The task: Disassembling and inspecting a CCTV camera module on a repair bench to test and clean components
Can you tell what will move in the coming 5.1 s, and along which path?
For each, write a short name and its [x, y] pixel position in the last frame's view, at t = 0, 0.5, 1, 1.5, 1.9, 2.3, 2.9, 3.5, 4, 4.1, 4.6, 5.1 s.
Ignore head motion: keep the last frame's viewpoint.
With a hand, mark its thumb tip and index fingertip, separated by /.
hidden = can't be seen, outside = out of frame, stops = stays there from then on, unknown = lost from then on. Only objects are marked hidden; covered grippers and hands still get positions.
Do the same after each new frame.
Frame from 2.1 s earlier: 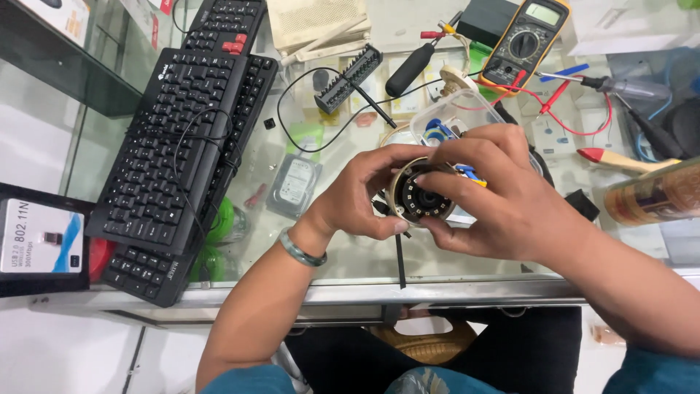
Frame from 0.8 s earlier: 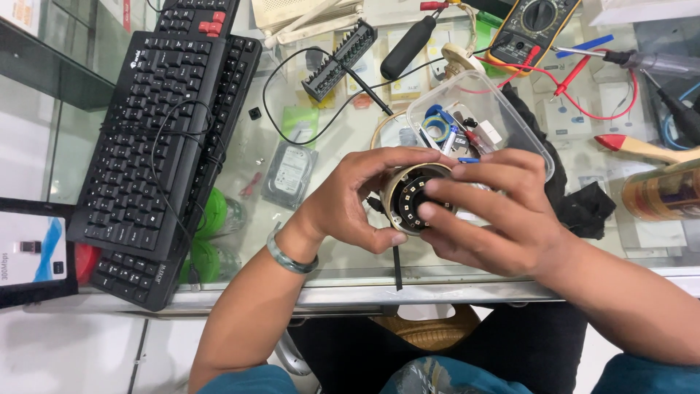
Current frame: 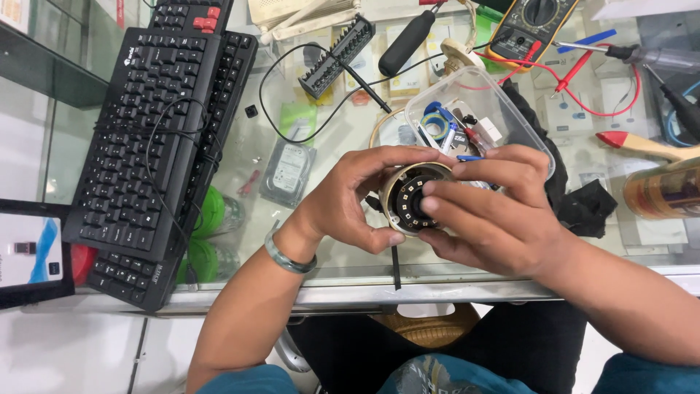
beige CCTV camera body: [420, 198] [423, 201] [422, 200] [421, 199] [421, 197] [375, 152] [330, 119] [340, 116] [344, 121] [336, 116] [335, 107] [373, 137]
black round lens cover: hidden hidden hidden hidden hidden hidden [384, 175] [384, 175] [384, 177] [389, 169] [449, 135] [480, 129]
left hand: [409, 239]/[435, 155] [404, 236]/[429, 158] [403, 231]/[428, 156] [403, 233]/[428, 154] [404, 233]/[434, 153] [360, 184]/[381, 102] [312, 153]/[316, 77] [320, 151]/[324, 65] [323, 156]/[330, 67] [315, 150]/[319, 65] [309, 136]/[316, 64] [366, 168]/[371, 86]
right hand: [419, 231]/[428, 203] [421, 233]/[432, 202] [418, 232]/[423, 196] [420, 234]/[438, 185] [486, 222]/[480, 182] [493, 157]/[495, 134] [426, 173]/[412, 175] [407, 191]/[402, 183] [392, 200]/[382, 152] [397, 199]/[382, 134] [446, 174]/[488, 91] [471, 172]/[533, 85]

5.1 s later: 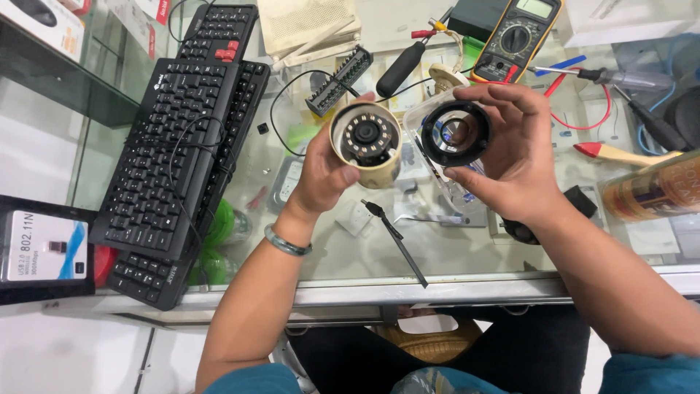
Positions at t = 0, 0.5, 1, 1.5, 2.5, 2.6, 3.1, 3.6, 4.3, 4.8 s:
beige CCTV camera body: [367, 143] [387, 169] [391, 179] [400, 193] [415, 158] [415, 161] [415, 171] [410, 171] [405, 164] [408, 163]
black round lens cover: [455, 132] [465, 133] [461, 116] [470, 110] [522, 85] [522, 85] [483, 123] [483, 127] [499, 107] [493, 107]
left hand: [361, 169]/[366, 102] [380, 207]/[396, 136] [388, 216]/[399, 147] [402, 233]/[422, 163] [437, 186]/[400, 112] [435, 193]/[402, 114] [429, 213]/[404, 118] [420, 206]/[415, 143] [419, 195]/[409, 138] [418, 195]/[407, 132]
right hand: [452, 171]/[496, 97] [459, 173]/[507, 94] [450, 151]/[511, 69] [449, 137]/[510, 68] [487, 107]/[564, 46] [486, 110]/[560, 47] [460, 170]/[530, 70] [456, 175]/[523, 82] [467, 140]/[542, 58] [469, 140]/[532, 60]

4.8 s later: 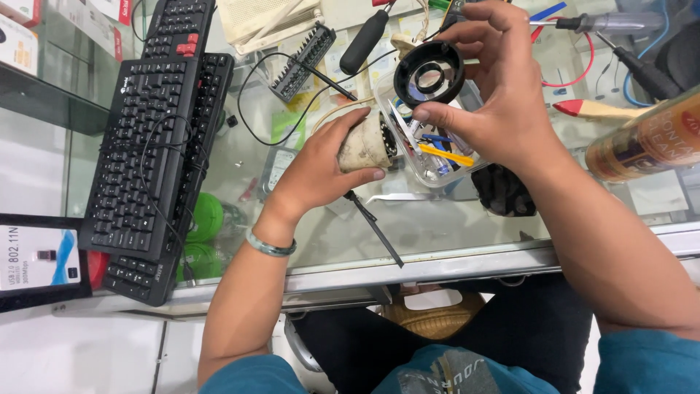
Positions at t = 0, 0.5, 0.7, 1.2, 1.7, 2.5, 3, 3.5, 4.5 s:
beige CCTV camera body: [367, 142] [361, 147] [336, 137] [218, 91] [206, 90] [210, 105] stops
black round lens cover: [429, 74] [430, 73] [430, 74] [427, 75] [423, 80] [413, 94] [404, 94] [379, 132] [327, 142]
left hand: [383, 174]/[368, 109] [374, 176]/[366, 108] [348, 173]/[339, 96] [213, 105]/[150, 56] [185, 100]/[127, 80] [225, 109]/[124, 75] [211, 102]/[89, 99] [393, 166]/[363, 90] [302, 138]/[337, 111]
right hand: [415, 113]/[468, 17] [416, 109]/[467, 16] [419, 108]/[470, 17] [420, 109]/[465, 21] [415, 110]/[457, 24] [404, 126]/[441, 38] [401, 137]/[428, 43] [377, 168]/[384, 99] [538, 42]/[541, 15]

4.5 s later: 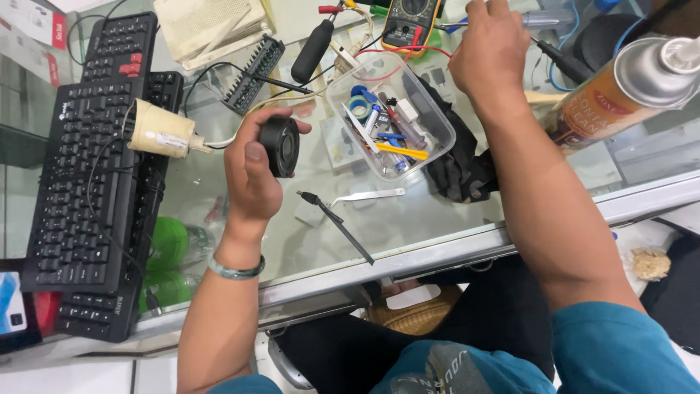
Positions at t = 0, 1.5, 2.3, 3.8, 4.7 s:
black round lens cover: [280, 146] [261, 139] [269, 148] [261, 135] [231, 129]
clear and red screwdriver: [405, 126] [405, 126] [383, 95] [456, 52] [363, 157]
clear plastic container of small tools: [390, 116] [368, 133] [357, 133] [404, 94] [417, 83]
left hand: [252, 142]/[288, 116] [223, 124]/[277, 110] [230, 122]/[295, 115] [229, 121]/[275, 105] [182, 121]/[241, 96]
right hand: [474, 40]/[472, 15] [383, 116]/[383, 96] [402, 103]/[398, 90] [456, 59]/[466, 59] [371, 153]/[365, 135]

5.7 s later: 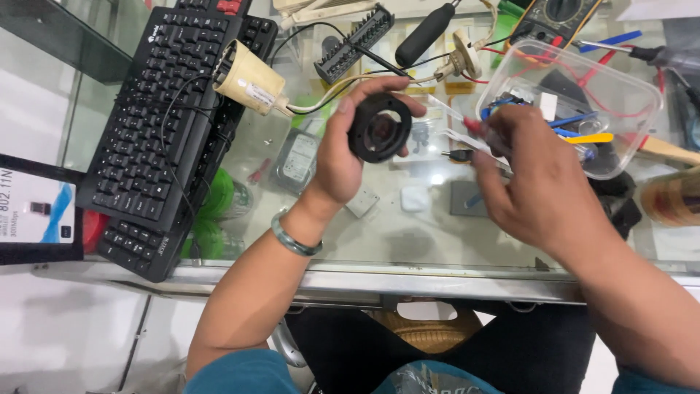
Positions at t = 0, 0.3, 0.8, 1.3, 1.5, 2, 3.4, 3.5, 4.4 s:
black round lens cover: [381, 128] [393, 143] [398, 144] [401, 135] [401, 134] [403, 143] [404, 143] [404, 141] [410, 141]
clear and red screwdriver: [481, 129] [490, 167] [482, 188] [476, 167] [476, 150] [477, 151] [495, 156] [494, 159] [488, 166]
left hand: [349, 98]/[403, 86] [362, 112]/[422, 113] [367, 115]/[429, 112] [379, 147]/[416, 94] [392, 167]/[399, 86] [405, 181]/[398, 136] [392, 185]/[395, 139] [390, 182]/[396, 137] [393, 176]/[405, 135]
right hand: [481, 157]/[495, 125] [485, 173]/[501, 147] [479, 191]/[492, 173] [487, 178]/[482, 163] [486, 156]/[468, 146] [494, 142]/[464, 152] [500, 163]/[518, 140] [485, 163]/[519, 146] [517, 158]/[513, 126]

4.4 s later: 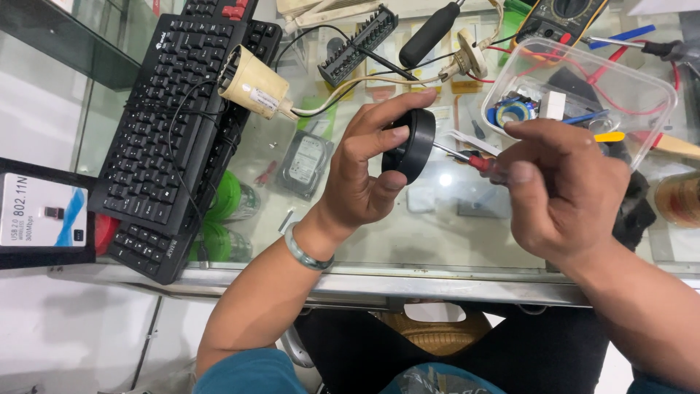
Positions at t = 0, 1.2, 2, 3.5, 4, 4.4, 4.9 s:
black round lens cover: [410, 146] [406, 139] [406, 132] [408, 122] [406, 121] [404, 120] [410, 123]
clear and red screwdriver: [491, 169] [487, 159] [504, 147] [499, 136] [496, 136] [494, 135] [501, 138]
left hand: [393, 181]/[404, 139] [385, 171]/[396, 132] [386, 160]/[397, 123] [384, 141]/[398, 114] [384, 139]/[395, 110] [382, 138]/[393, 110] [388, 140]/[398, 110]
right hand: [521, 160]/[517, 127] [528, 152]/[533, 116] [497, 161]/[557, 119] [552, 136]/[559, 103] [545, 136]/[538, 103] [515, 160]/[539, 101] [508, 159]/[554, 99]

